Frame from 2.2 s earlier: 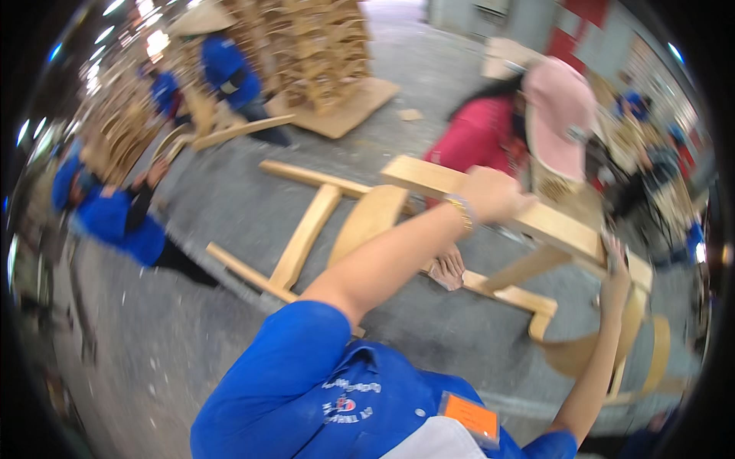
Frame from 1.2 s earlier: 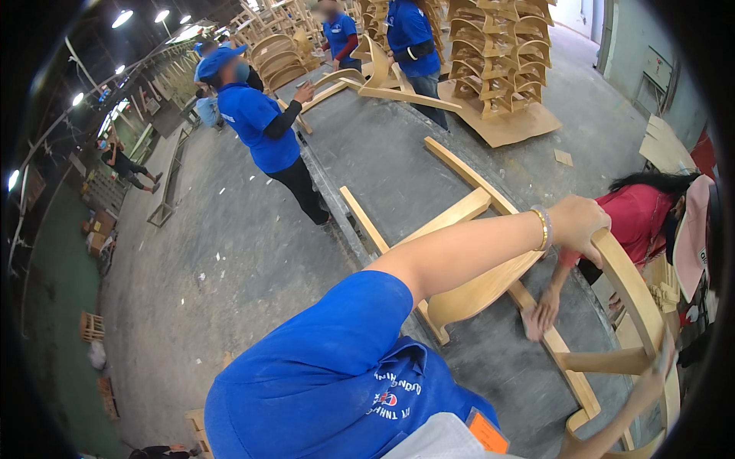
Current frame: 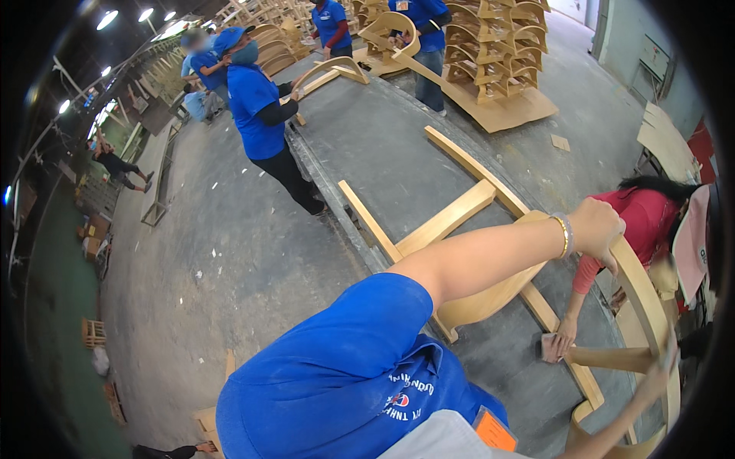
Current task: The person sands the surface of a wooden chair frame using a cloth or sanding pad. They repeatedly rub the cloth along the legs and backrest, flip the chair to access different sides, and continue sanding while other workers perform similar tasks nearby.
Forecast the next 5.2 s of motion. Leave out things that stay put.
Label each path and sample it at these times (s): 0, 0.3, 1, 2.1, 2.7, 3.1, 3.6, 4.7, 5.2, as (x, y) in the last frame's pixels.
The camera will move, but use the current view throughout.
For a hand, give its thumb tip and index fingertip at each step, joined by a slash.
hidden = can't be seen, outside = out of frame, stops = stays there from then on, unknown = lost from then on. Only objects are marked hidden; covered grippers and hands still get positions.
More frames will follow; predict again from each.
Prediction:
wooden chair back frame: (614, 359) (604, 358) (608, 355) (608, 350) (622, 350) (611, 350) (606, 350) (632, 372) (632, 370)
white-grey sanding pad: (670, 348) (658, 308) (652, 288) (634, 260) (610, 231) (672, 364) (650, 288) hidden hidden
left hand: (607, 277)/(608, 235) (605, 263)/(615, 227) (608, 262)/(612, 225) (606, 261)/(611, 227) (610, 256)/(613, 225) (606, 263)/(610, 226) (604, 261)/(609, 225) (605, 253)/(612, 225) (605, 249)/(610, 220)
right hand: (663, 351)/(674, 330) (646, 325)/(656, 292) (637, 293)/(644, 265) (627, 276)/(627, 244) (610, 253)/(606, 216) (666, 350)/(674, 335) (640, 307)/(644, 275) unknown

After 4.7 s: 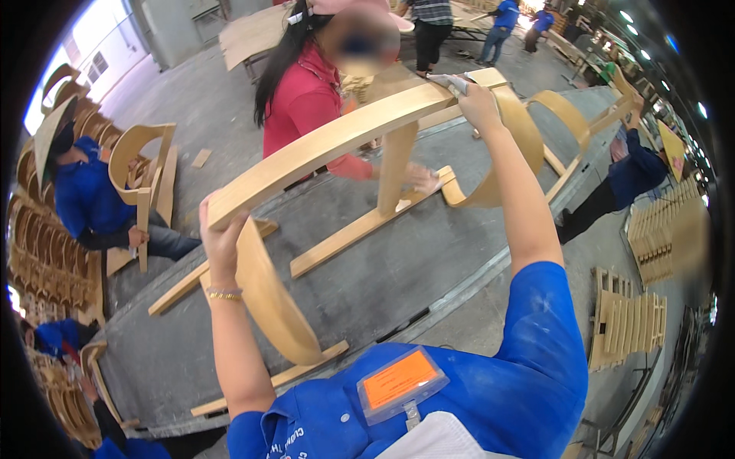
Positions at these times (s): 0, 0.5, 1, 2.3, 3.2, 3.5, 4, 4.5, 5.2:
wooden chair back frame: (396, 166) (397, 162) (376, 196) (406, 166) (409, 174) (411, 159) (411, 158) (408, 176) (423, 169)
white-grey sanding pad: (450, 83) (486, 67) (342, 116) (472, 80) (383, 108) (485, 72) (490, 75) (278, 160) (499, 86)
left hand: (245, 211)/(223, 193) (240, 212)/(219, 195) (256, 202)/(234, 188) (246, 214)/(224, 195) (257, 202)/(234, 187) (256, 206)/(230, 189) (255, 203)/(233, 186) (271, 191)/(249, 175) (271, 188)/(246, 175)
right hand: (460, 93)/(453, 83) (488, 72)/(488, 70) (339, 131)/(319, 118) (481, 89)/(472, 73) (395, 122)/(366, 110) (490, 75)/(489, 73) (493, 82)/(489, 73) (265, 183)/(246, 175) (501, 94)/(500, 95)

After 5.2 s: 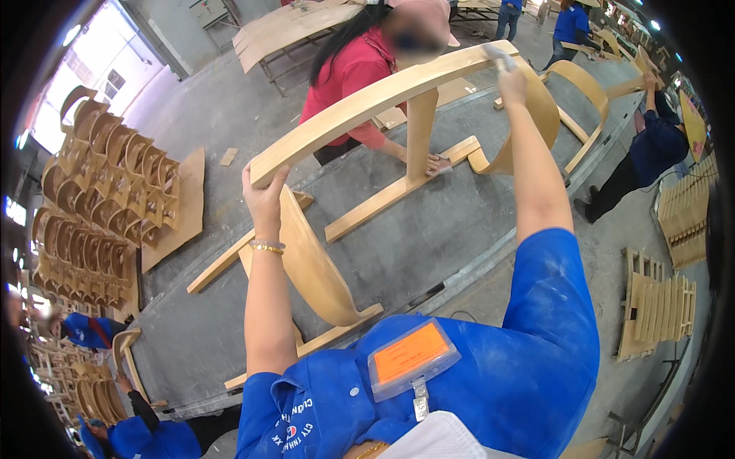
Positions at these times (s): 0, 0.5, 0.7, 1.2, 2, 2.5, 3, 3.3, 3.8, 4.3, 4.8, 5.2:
wooden chair back frame: (420, 135) (428, 125) (426, 123) (430, 123) (459, 134) (437, 142) (444, 175) stops
wooden chair back frame: (264, 293) (264, 293) (264, 293) (264, 293) (264, 293) (264, 293) (264, 293) (264, 293) (274, 288) (231, 322) (211, 330) (211, 330)
white-grey sanding pad: (498, 56) (440, 116) (435, 116) (441, 115) (469, 122) (453, 127) (458, 131) (436, 136) (385, 207) (312, 267) (249, 288) (260, 363)
left hand: (286, 166)/(263, 156) (270, 170)/(254, 166) (266, 167)/(252, 163) (270, 165)/(256, 161) (305, 133)/(301, 137) (221, 261)/(220, 255) (248, 433)/(244, 435) (280, 378)/(270, 377) (312, 312)/(293, 319) (268, 340)/(257, 339) (216, 348)/(212, 345) (243, 363)/(251, 354)
right hand: (501, 64)/(501, 65) (439, 111)/(433, 107) (431, 107)/(425, 108) (435, 106)/(428, 110) (464, 121)/(461, 127) (448, 123)/(449, 133) (453, 127)/(456, 137) (436, 128)/(433, 129) (377, 212)/(372, 214) (305, 273)/(303, 270) (242, 284)/(245, 276) (256, 355)/(260, 345)

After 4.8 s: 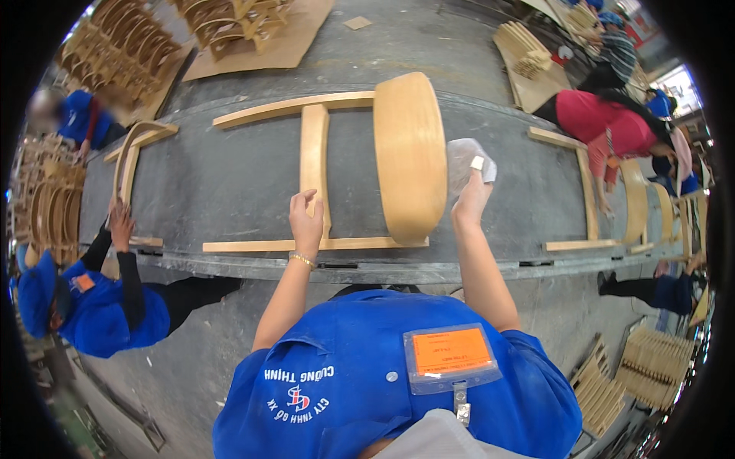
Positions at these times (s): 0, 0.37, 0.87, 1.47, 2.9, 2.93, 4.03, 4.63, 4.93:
wooden chair back frame: (314, 172) (314, 172) (314, 172) (314, 172) (336, 170) stops
white-grey sanding pad: (471, 164) (424, 248) (420, 329) (442, 314) (493, 177) (490, 175) (365, 253) (356, 246) (373, 240)
left hand: (322, 199)/(316, 192) (407, 239)/(412, 232) (414, 325)/(411, 323) (426, 231)/(440, 216) (429, 247)/(446, 240) (424, 250)/(441, 245) (269, 255)/(269, 236) (264, 243)/(264, 232) (238, 245)/(229, 226)
right hand: (472, 157)/(468, 150) (434, 238)/(431, 227) (426, 328)/(417, 307) (444, 314)/(449, 303) (493, 182)/(494, 168) (489, 182)/(492, 166) (364, 258)/(363, 234) (355, 249)/(351, 225) (364, 249)/(365, 224)

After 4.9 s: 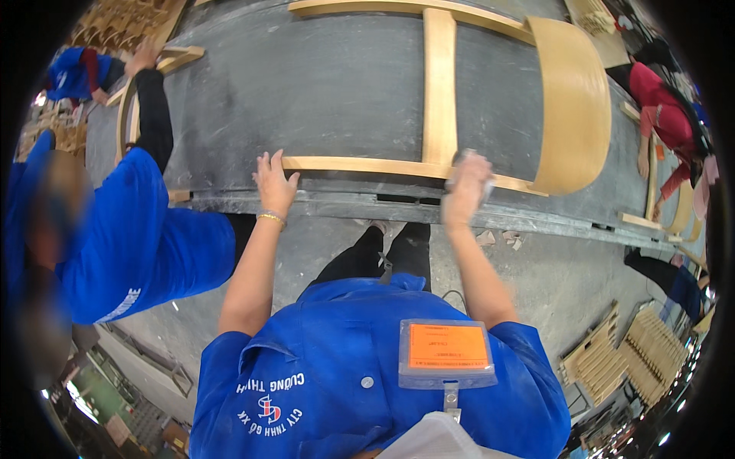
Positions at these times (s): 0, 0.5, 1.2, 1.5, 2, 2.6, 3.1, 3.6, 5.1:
white-grey sanding pad: (472, 176) (457, 180) (460, 183) (323, 173) (504, 189) (521, 180) (526, 184) (471, 175) (480, 174)
left hand: (297, 174)/(284, 151) (283, 165)/(284, 155) (270, 159)/(291, 158) (269, 159)/(288, 162) (337, 125)/(325, 116) (340, 127)/(330, 121) (343, 126)/(332, 120) (330, 135)/(317, 119) (340, 198)/(332, 157)
right hand: (459, 184)/(466, 156) (445, 184)/(447, 157) (444, 188)/(436, 164) (316, 190)/(303, 167) (492, 193)/(494, 168) (506, 188)/(520, 163) (515, 190)/(526, 164) (457, 181)/(464, 160) (472, 182)/(476, 160)

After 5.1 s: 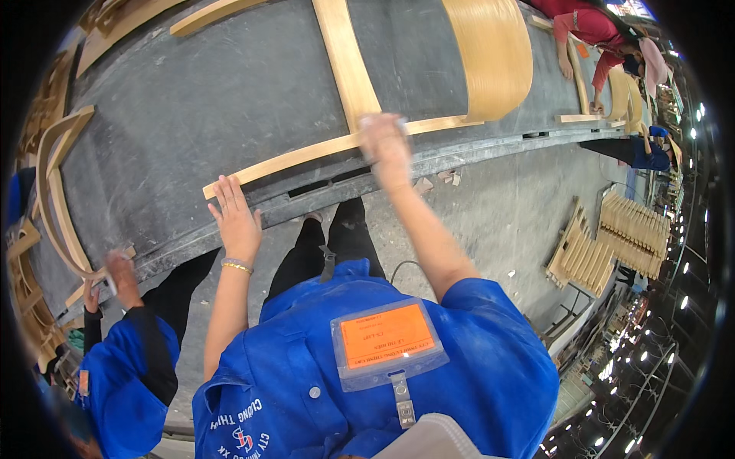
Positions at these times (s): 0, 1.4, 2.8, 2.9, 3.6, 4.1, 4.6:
white-grey sanding pad: (384, 131) (265, 171) (304, 164) (268, 175) (458, 124) (363, 147) (416, 132)
left hand: (256, 212)/(230, 177) (250, 254)/(229, 235) (250, 214)/(231, 183) (248, 216)/(224, 192) (281, 193)/(261, 161) (280, 199)/(263, 162) (257, 212)/(239, 177)
right hand: (379, 142)/(374, 119) (268, 192)/(250, 171) (305, 180)/(292, 156) (268, 190)/(255, 167) (448, 130)/(449, 110) (368, 157)/(363, 135) (410, 145)/(412, 120)

